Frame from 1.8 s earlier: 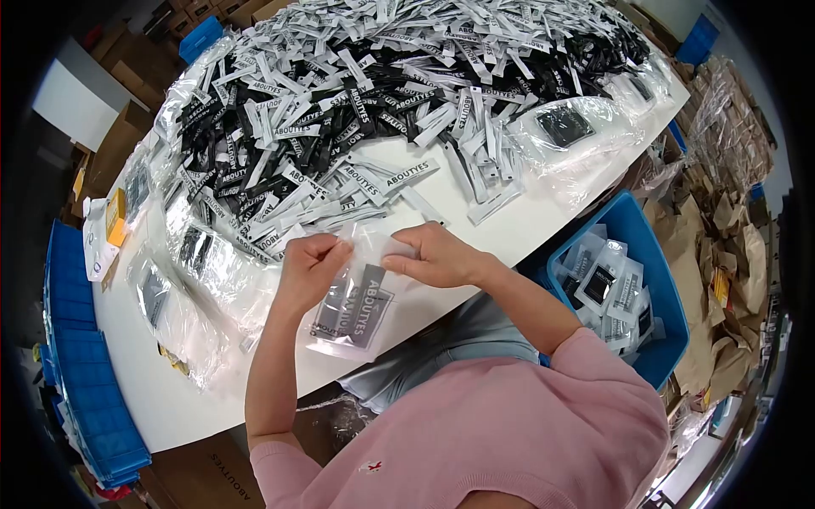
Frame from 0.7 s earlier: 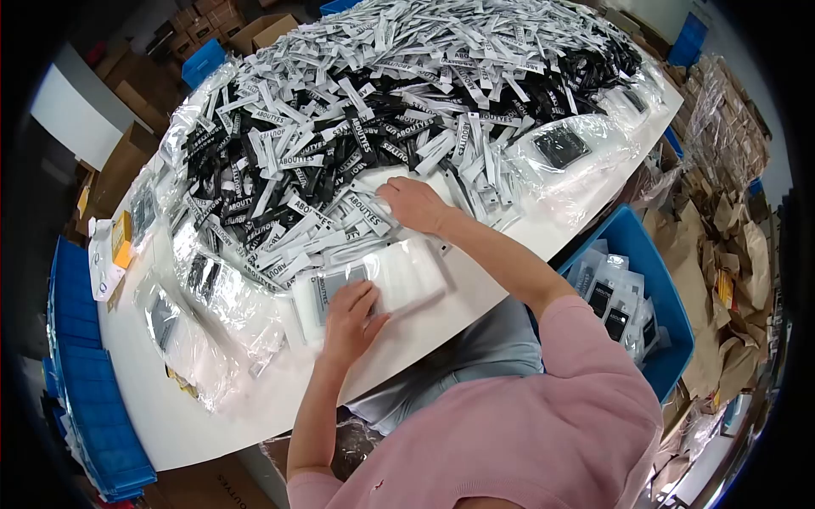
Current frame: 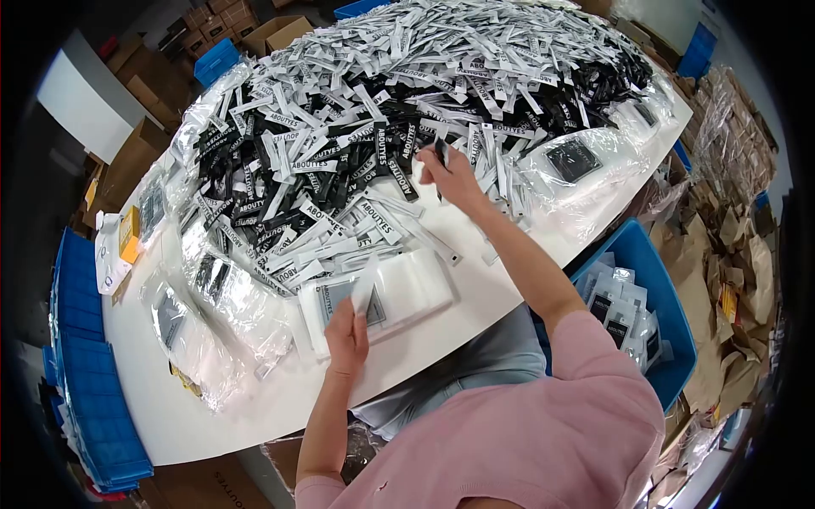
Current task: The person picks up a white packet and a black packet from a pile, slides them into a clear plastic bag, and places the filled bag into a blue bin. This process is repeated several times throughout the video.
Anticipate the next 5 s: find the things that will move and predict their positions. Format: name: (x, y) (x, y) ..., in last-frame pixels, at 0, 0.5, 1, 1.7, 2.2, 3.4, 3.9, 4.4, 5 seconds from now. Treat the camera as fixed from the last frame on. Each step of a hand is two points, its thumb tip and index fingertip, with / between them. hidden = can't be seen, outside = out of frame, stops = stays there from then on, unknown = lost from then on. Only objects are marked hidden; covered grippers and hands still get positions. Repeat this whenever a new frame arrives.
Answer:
clear plastic bag: (365, 288) (387, 269) (377, 260) (368, 247) (384, 250) (338, 246) (351, 304) (368, 329) (604, 306)
black and white packet pair: (441, 163) (418, 247) (387, 297) (382, 283) (374, 302) (335, 251) (347, 314) (366, 341) (604, 309)
left hand: (364, 315)/(360, 307) (382, 300)/(392, 281) (379, 297)/(384, 289) (381, 290)/(382, 277) (366, 276)/(361, 250) (389, 290)/(392, 235) (347, 272)/(344, 268) (356, 289)/(353, 292) (370, 312)/(358, 312)
right hand: (423, 154)/(421, 160) (403, 256)/(414, 269) (387, 304)/(383, 286) (384, 293)/(381, 274) (387, 304)/(379, 289) (385, 268)/(381, 265) (391, 270)/(389, 281) (398, 300)/(405, 298) (615, 261)/(622, 254)

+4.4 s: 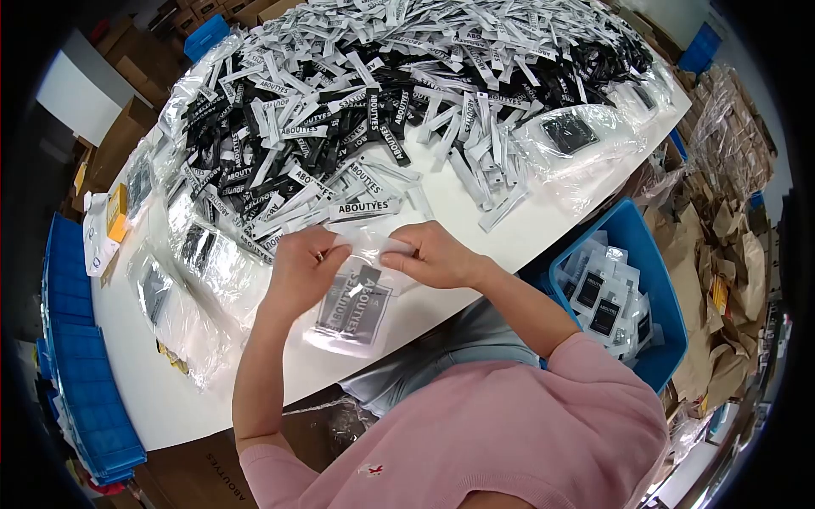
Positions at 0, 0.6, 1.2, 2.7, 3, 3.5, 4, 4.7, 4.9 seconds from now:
clear plastic bag: (357, 293) (600, 279) (634, 297) hidden hidden hidden hidden hidden hidden
clear plastic bag: hidden (373, 256) (373, 256) (359, 232) (356, 227) (363, 217) (399, 204) (355, 184) (342, 194)
black and white packet pair: (354, 305) (600, 283) (633, 299) hidden hidden hidden hidden hidden hidden
black and white packet pair: hidden hidden hidden (393, 244) (388, 243) (398, 234) (392, 251) (358, 213) (341, 199)
left hand: (345, 251)/(341, 255) (359, 277)/(347, 278) (374, 290)/(367, 264) (364, 251)/(375, 245) (364, 246)/(377, 241) (373, 244)/(383, 233) (377, 241)/(385, 217) (353, 236)/(345, 186) (373, 241)/(381, 197)
right hand: (388, 263)/(396, 262) (612, 235)/(618, 229) (409, 154)/(415, 156) (378, 265)/(379, 251) (379, 258)/(384, 254) (382, 255)/(388, 247) (391, 255)/(392, 240) (362, 242)/(353, 217) (375, 231)/(371, 221)

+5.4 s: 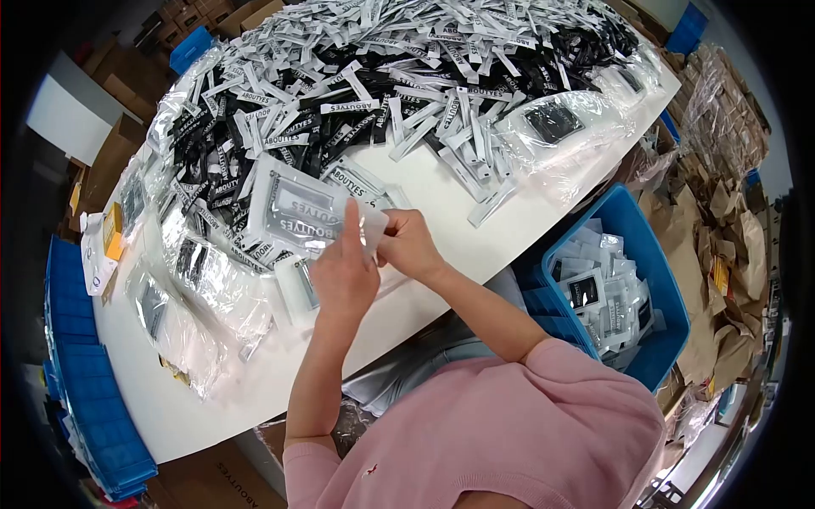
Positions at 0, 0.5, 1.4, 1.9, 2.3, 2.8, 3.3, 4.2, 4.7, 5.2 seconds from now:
clear plastic bag: (312, 214) (351, 257) (354, 301) (376, 316) (577, 273) hidden hidden hidden hidden hidden
black and white packet pair: (307, 216) (344, 254) (351, 311) (374, 323) (575, 279) hidden hidden hidden hidden hidden
black and white packet pair: hidden hidden hidden hidden hidden hidden (413, 155) (432, 216) (409, 249) (391, 274)
left hand: (357, 252)/(350, 198) (339, 237)/(338, 191) (360, 250)/(355, 264) (374, 276)/(371, 271) (361, 274)/(353, 265) (387, 295)/(383, 262) (386, 294)/(380, 263) (345, 270)/(344, 269) (403, 294)/(384, 268) (368, 273)/(378, 269)
right hand: (364, 237)/(365, 242) (366, 239)/(363, 242) (370, 261)/(374, 258) (391, 276)/(394, 274) (593, 235)/(601, 236) (436, 174)/(434, 146) (400, 157)/(407, 167) (414, 221)/(424, 226) (393, 270)/(403, 271) (390, 288)/(386, 274)

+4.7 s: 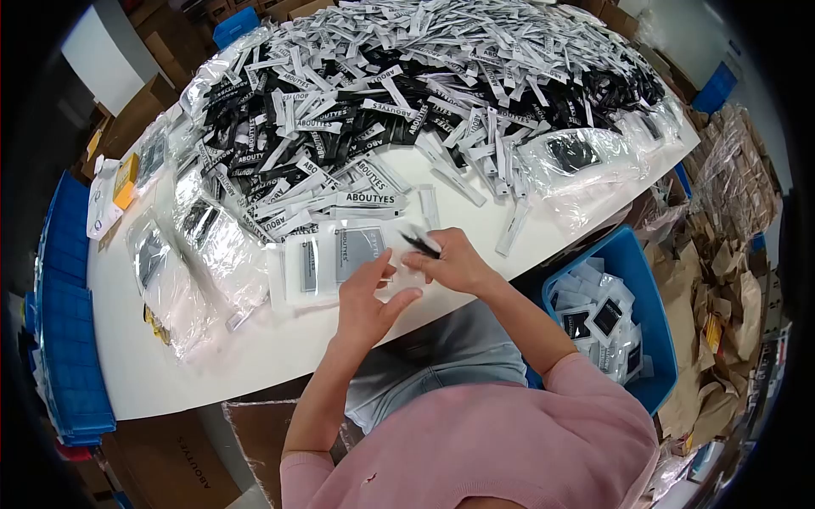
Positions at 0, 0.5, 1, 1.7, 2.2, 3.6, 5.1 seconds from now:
clear plastic bag: (369, 255) (365, 237) (376, 237) (403, 198) (388, 196) (357, 208) (372, 313)
black and white packet pair: (422, 243) (399, 264) (409, 246) (410, 232) (384, 263) (360, 214) (370, 321)
left hand: (408, 286)/(394, 256) (378, 259)/(388, 258) (385, 253)/(397, 253) (389, 246)/(396, 236) (370, 242)/(374, 227) (369, 254)/(373, 200) (375, 266)/(368, 280)
right hand: (403, 260)/(412, 264) (396, 278)/(395, 263) (395, 263)/(402, 256) (396, 247)/(395, 240) (396, 271)/(392, 254) (382, 247)/(372, 247) (389, 278)/(389, 274)

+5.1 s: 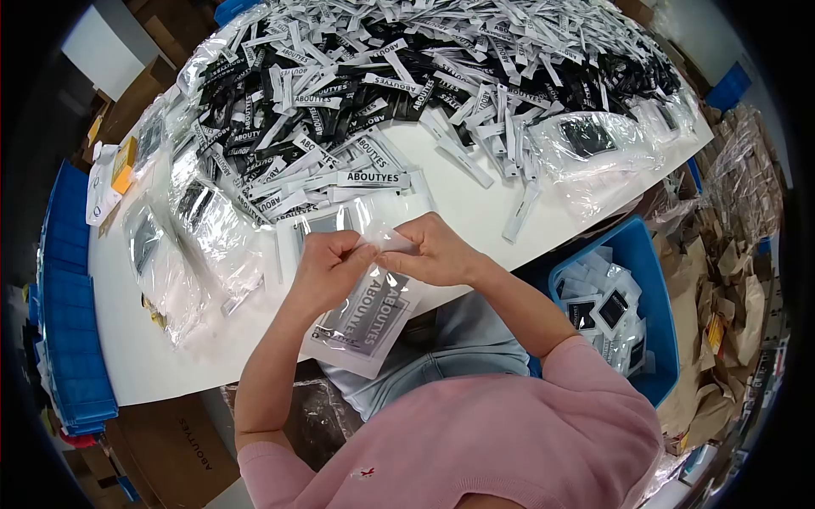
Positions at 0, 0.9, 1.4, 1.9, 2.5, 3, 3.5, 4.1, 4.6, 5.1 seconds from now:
clear plastic bag: (365, 305) (628, 291) hidden hidden hidden hidden hidden hidden hidden hidden
clear plastic bag: hidden (358, 239) (358, 239) (358, 239) (358, 239) (358, 239) (346, 229) (344, 228) (360, 243) (366, 216)
black and white packet pair: (363, 314) (628, 293) hidden hidden hidden hidden hidden hidden hidden hidden
black and white packet pair: hidden hidden hidden hidden hidden hidden (462, 130) (464, 204) (441, 211) (393, 240)
black packet: hidden hidden hidden hidden hidden hidden (456, 163) (455, 141) stops
left hand: (371, 252)/(364, 266) (513, 415)/(513, 404) (563, 468)/(571, 458) (530, 465)/(547, 458) (375, 272)/(369, 245) (376, 273)/(367, 247) (341, 256)/(340, 252) (344, 247)/(343, 247) (389, 255)/(401, 231) (388, 251)/(385, 239)
right hand: (386, 264)/(387, 259) (639, 247)/(641, 243) (498, 207)/(485, 193) (488, 203)/(486, 190) (445, 100)/(451, 94) (424, 134)/(425, 120) (440, 128)/(429, 116) (448, 204)/(454, 213) (418, 220)/(425, 232) (395, 253)/(397, 240)

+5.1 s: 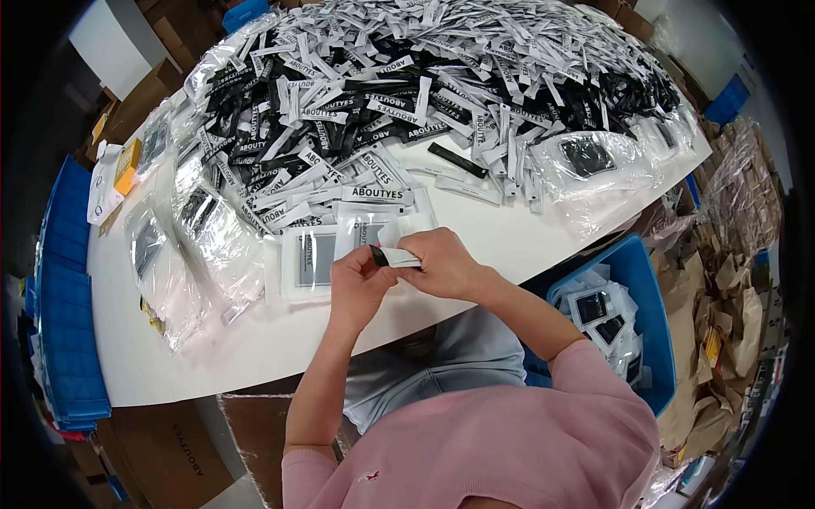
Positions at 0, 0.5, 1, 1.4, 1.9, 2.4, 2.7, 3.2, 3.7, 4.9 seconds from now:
clear plastic bag: (369, 232) (358, 237) (408, 198) (364, 170) (356, 204) (366, 254) (365, 274) (367, 291) (373, 310) hidden
black and white packet pair: (396, 257) (395, 244) (391, 254) (380, 221) (362, 210) (361, 254) (356, 291) (360, 301) (370, 319) hidden
left hand: (391, 267)/(387, 255) (387, 259)/(396, 255) (378, 241)/(390, 215) (350, 212)/(355, 165) (375, 250)/(369, 194) (346, 217)/(369, 155) (368, 267)/(378, 243) (379, 262)/(375, 259) (376, 253)/(374, 266) (372, 295)/(364, 265)
right hand: (398, 270)/(400, 257) (396, 259)/(402, 239) (391, 260)/(394, 243) (378, 231)/(391, 206) (385, 240)/(374, 238) (391, 252)/(388, 249) (385, 263)/(377, 258) (395, 266)/(397, 267) (397, 268)/(407, 269) (456, 189)/(456, 181)

